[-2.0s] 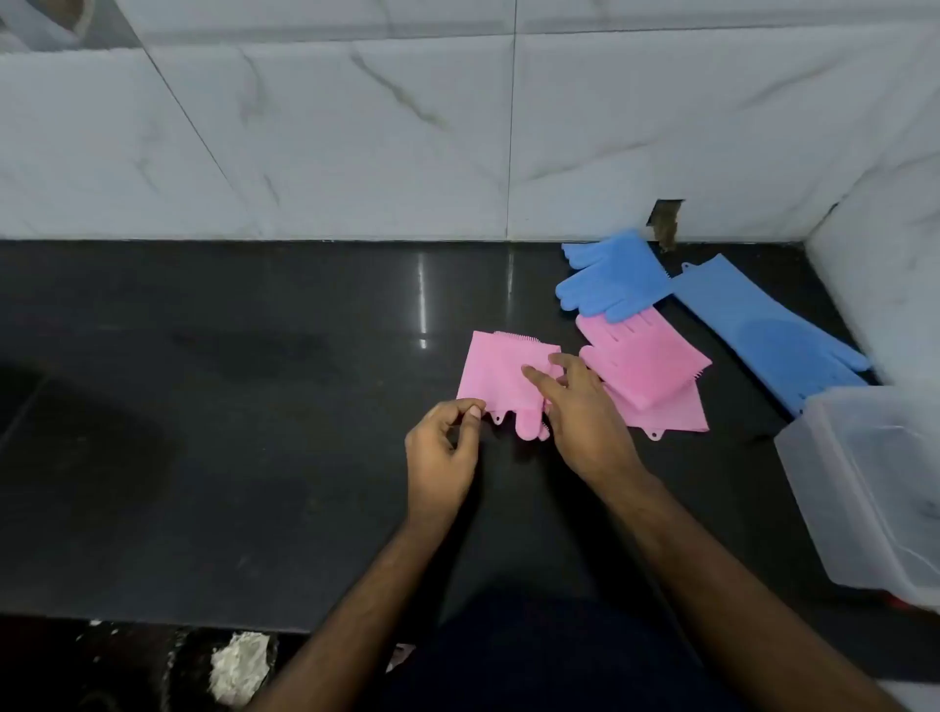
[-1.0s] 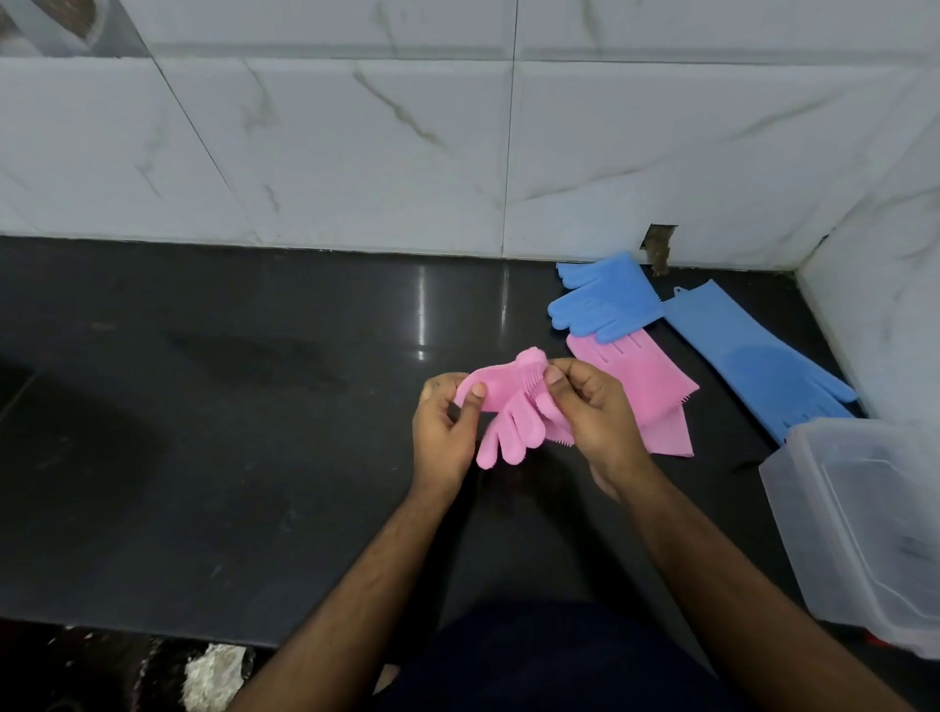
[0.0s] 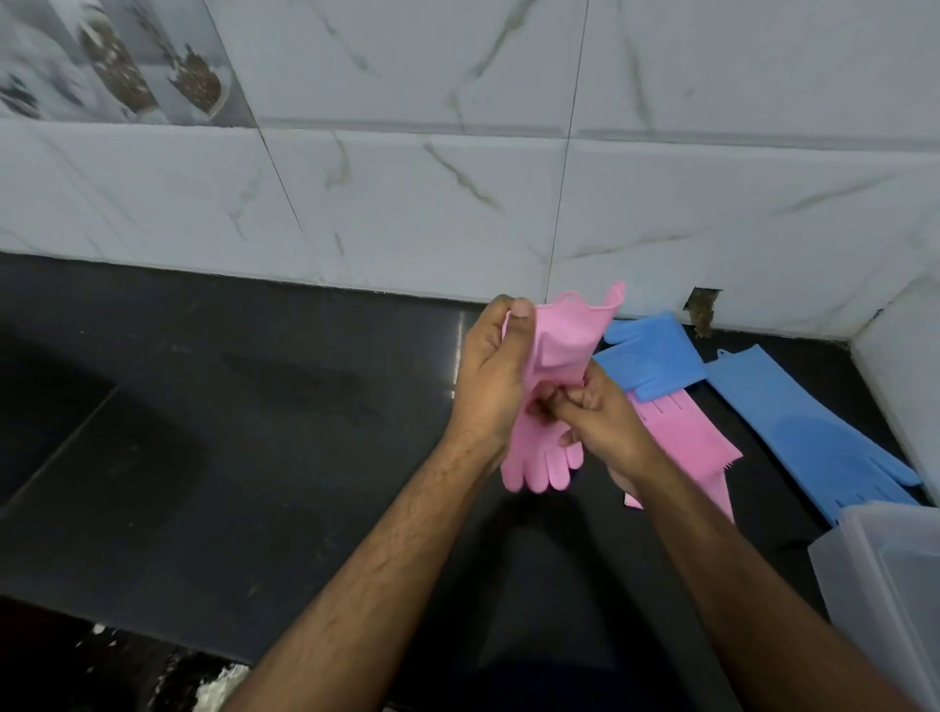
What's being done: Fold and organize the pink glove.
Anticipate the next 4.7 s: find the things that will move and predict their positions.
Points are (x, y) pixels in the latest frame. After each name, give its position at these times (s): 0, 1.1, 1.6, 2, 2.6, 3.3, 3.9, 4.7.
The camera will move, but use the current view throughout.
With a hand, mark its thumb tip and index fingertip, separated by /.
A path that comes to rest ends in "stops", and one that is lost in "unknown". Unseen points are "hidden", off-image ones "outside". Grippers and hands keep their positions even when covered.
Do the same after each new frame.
pink silicone glove: (551, 374) (535, 514) (562, 526) (562, 526) (562, 526) (562, 526) (562, 526) (541, 512)
pink silicone glove: (686, 440) (686, 440) (686, 440) (690, 444) (683, 447) (596, 548) (546, 532) (549, 489)
left hand: (523, 308)/(535, 328) (523, 508)/(525, 477) (562, 454)/(529, 391) (571, 477)/(547, 410) (601, 477)/(571, 436) (532, 450)/(536, 443) (505, 477)/(514, 462) (514, 438)/(507, 430)
right hand: (539, 387)/(546, 360) (542, 501)/(540, 460) (641, 461)/(675, 412) (646, 479)/(659, 450) (692, 401)/(683, 401) (606, 449)/(582, 457) (561, 481)/(564, 455) (566, 447)/(577, 427)

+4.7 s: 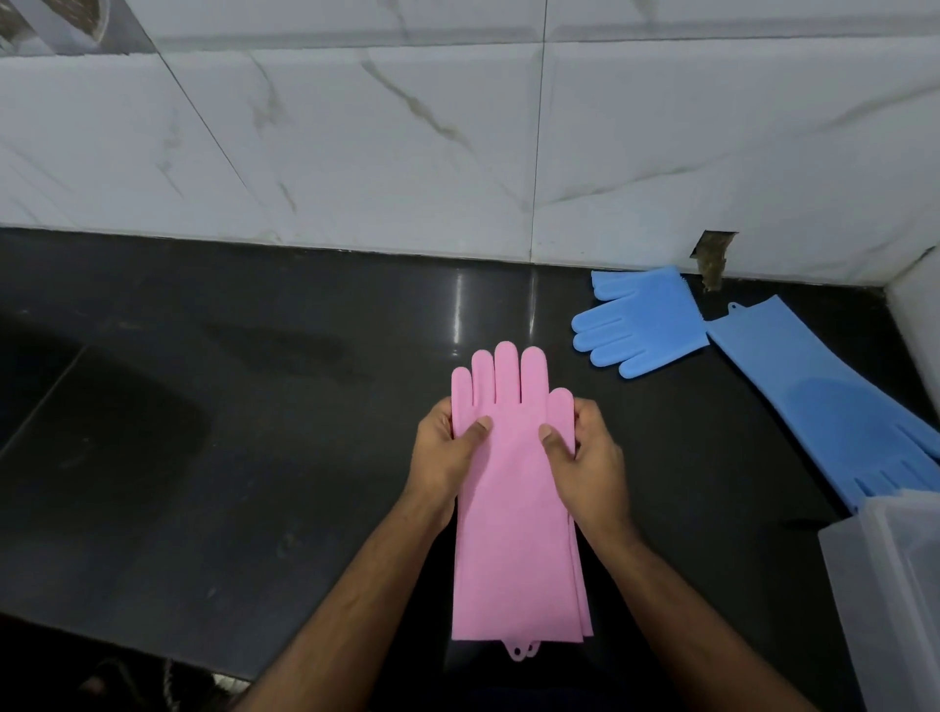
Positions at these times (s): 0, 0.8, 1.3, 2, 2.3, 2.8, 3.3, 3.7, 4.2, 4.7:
pink silicone glove: (514, 496) (516, 501) (517, 500) (523, 507) (519, 523) stops
left hand: (488, 419)/(481, 408) (489, 420)/(473, 412) (475, 430)/(457, 402) (486, 429)/(451, 405) (486, 492)/(452, 455) (492, 574)/(469, 534) (499, 575)/(472, 532) (500, 576)/(472, 534) stops
right hand: (547, 427)/(561, 403) (566, 425)/(577, 404) (565, 422)/(575, 406) (567, 439)/(578, 416) (571, 500)/(580, 481) (568, 568)/(579, 543) (579, 564)/(580, 539) (577, 571)/(579, 542) (579, 574)/(577, 541) (583, 581)/(582, 560)

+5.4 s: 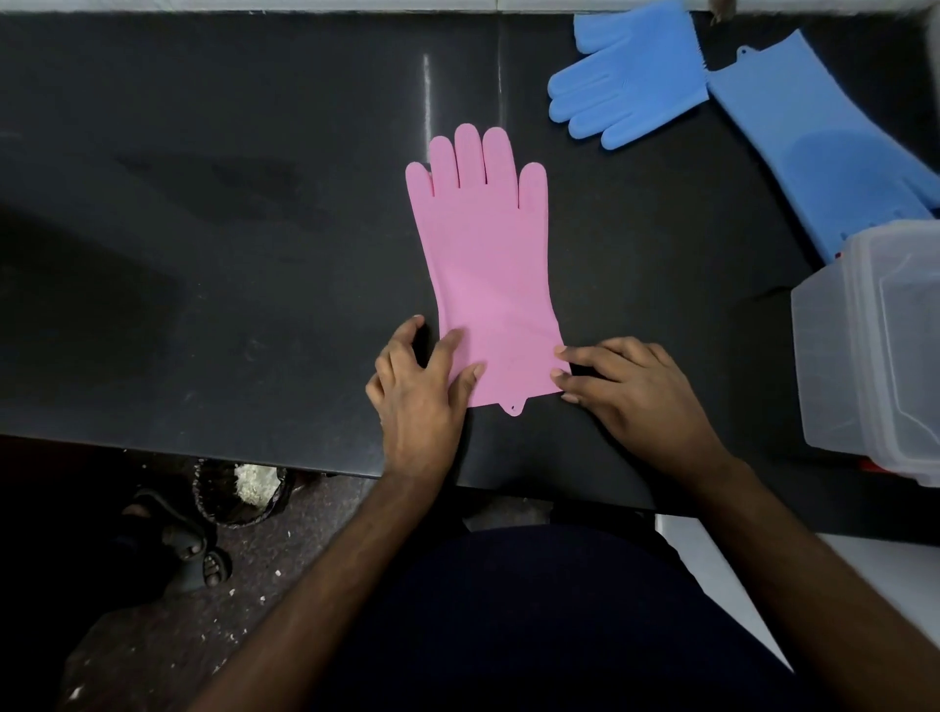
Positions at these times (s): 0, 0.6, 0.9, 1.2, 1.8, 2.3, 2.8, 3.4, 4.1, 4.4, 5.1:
pink silicone glove: (489, 273) (489, 276) (489, 277) (487, 270) (490, 277) (492, 280) (488, 276) (519, 97) outside outside outside
pink silicone glove: (489, 273) (489, 276) (489, 277) (487, 270) (490, 277) (492, 280) (488, 276) (519, 97) outside outside outside
left hand: (476, 364)/(453, 338) (469, 384)/(464, 356) (444, 412)/(460, 391) (444, 406)/(463, 382) (439, 403)/(455, 393) (453, 408)/(455, 395) (454, 389)/(451, 380) outside outside outside outside
right hand: (574, 391)/(559, 374) (568, 381)/(567, 372) (590, 373)/(568, 368) (576, 369)/(571, 360) (574, 379)/(561, 370) (581, 385)/(558, 377) (578, 370)/(567, 365) outside outside outside outside

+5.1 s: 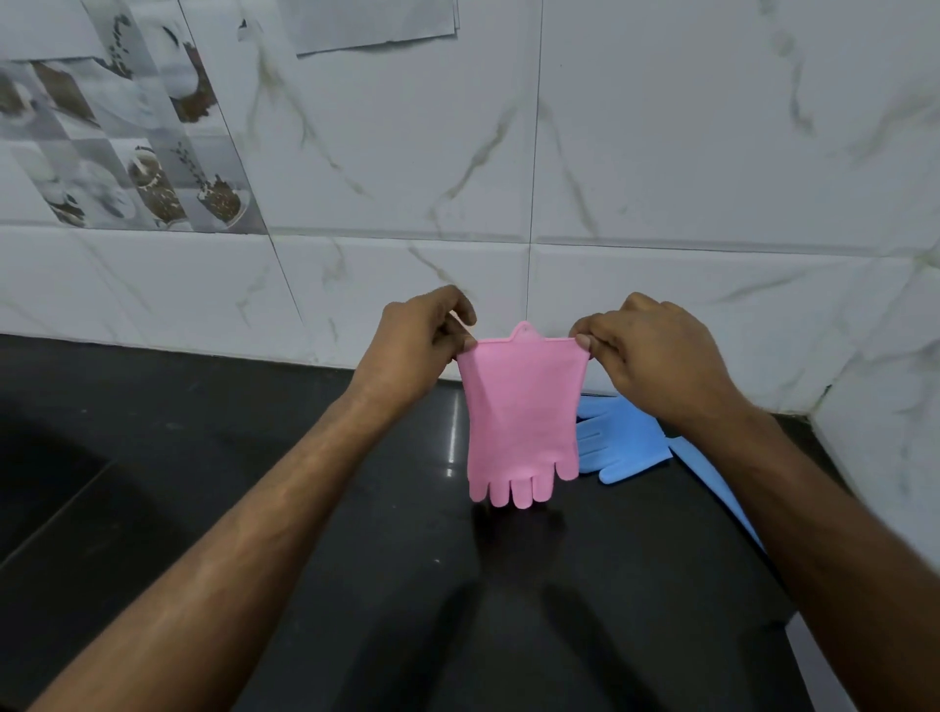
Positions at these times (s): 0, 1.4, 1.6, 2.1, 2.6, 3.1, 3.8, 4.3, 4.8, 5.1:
pink silicone glove: (521, 415) (521, 603) (527, 621) (531, 652) (531, 655) (530, 655) (528, 648) (528, 633) stops
pink silicone glove: (521, 415) (521, 603) (527, 621) (531, 652) (531, 655) (530, 655) (528, 648) (528, 633) stops
left hand: (454, 341)/(467, 333) outside outside outside (518, 666)/(508, 595) (509, 577)/(498, 524) (483, 694)/(482, 644) outside outside outside
right hand: (586, 331)/(575, 339) (585, 711)/outside outside outside (551, 639)/(547, 579) (518, 558)/(515, 511) outside/(586, 704) outside outside outside

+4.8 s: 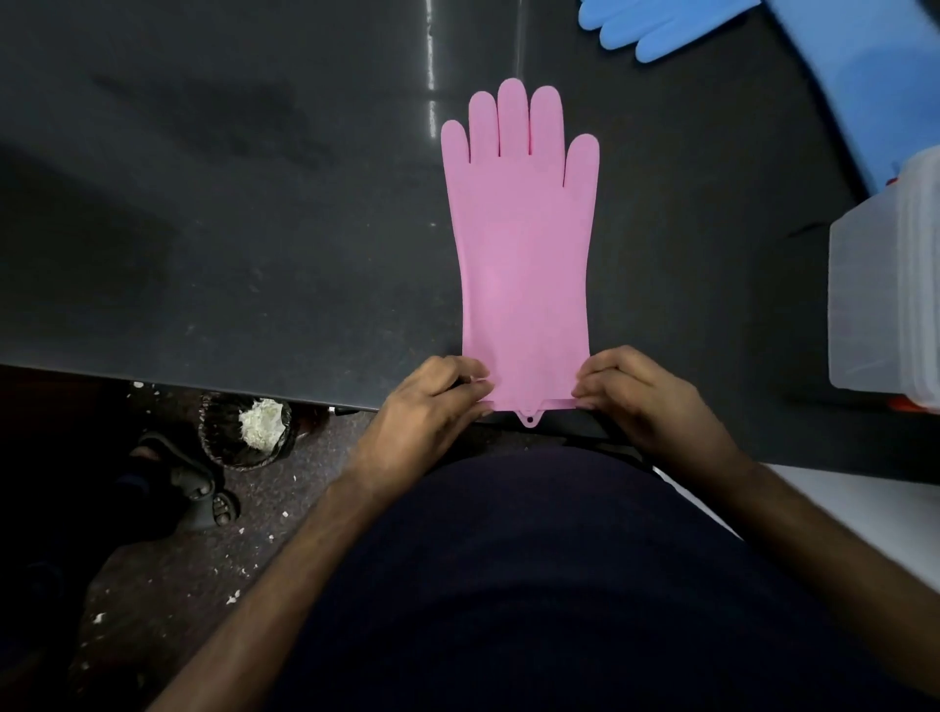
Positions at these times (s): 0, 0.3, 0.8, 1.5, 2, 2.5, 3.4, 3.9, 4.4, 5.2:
pink silicone glove: (524, 258) (523, 260) (524, 260) (533, 178) outside outside (513, 199) (525, 213) (536, 269) (519, 274)
pink silicone glove: (524, 258) (523, 260) (524, 260) (533, 178) outside outside (513, 199) (525, 213) (536, 269) (519, 274)
left hand: (484, 405)/(483, 384) (482, 411)/(477, 388) (466, 432)/(478, 395) (408, 164)/(425, 138) outside outside (427, 321)/(446, 308) (427, 320)/(461, 318) (467, 287)/(486, 284) (447, 245)/(439, 202)
right hand: (586, 393)/(581, 389) (597, 412)/(574, 387) (616, 414)/(592, 386) (692, 160)/(689, 126) unknown

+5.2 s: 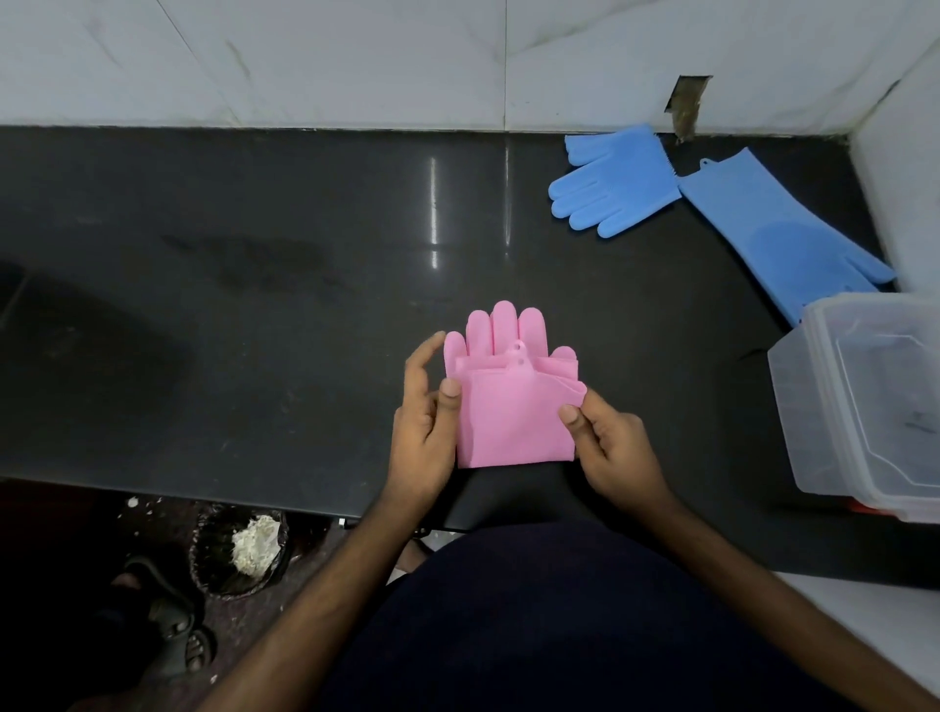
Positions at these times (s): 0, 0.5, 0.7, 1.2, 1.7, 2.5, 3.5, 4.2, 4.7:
pink silicone glove: (514, 396) (514, 382) (516, 392) (517, 386) (513, 387) (493, 391) (501, 389) (517, 388) (469, 370)
pink silicone glove: (514, 396) (514, 382) (516, 392) (517, 386) (513, 387) (493, 391) (501, 389) (517, 388) (469, 370)
left hand: (456, 375)/(449, 342) (477, 423)/(493, 424) (471, 426)/(494, 413) (469, 364)/(457, 403) (467, 362)/(465, 395) (487, 364)/(454, 358) (468, 353)/(456, 379) (474, 343)/(474, 361) (429, 328)/(432, 338)
right hand: (566, 405)/(550, 391) (578, 386)/(565, 376) (593, 390)/(575, 388) (568, 358)/(577, 385) (547, 364)/(575, 322) (483, 399)/(493, 335) (499, 393)/(529, 337) (545, 381)/(583, 346) (495, 337)/(493, 344)

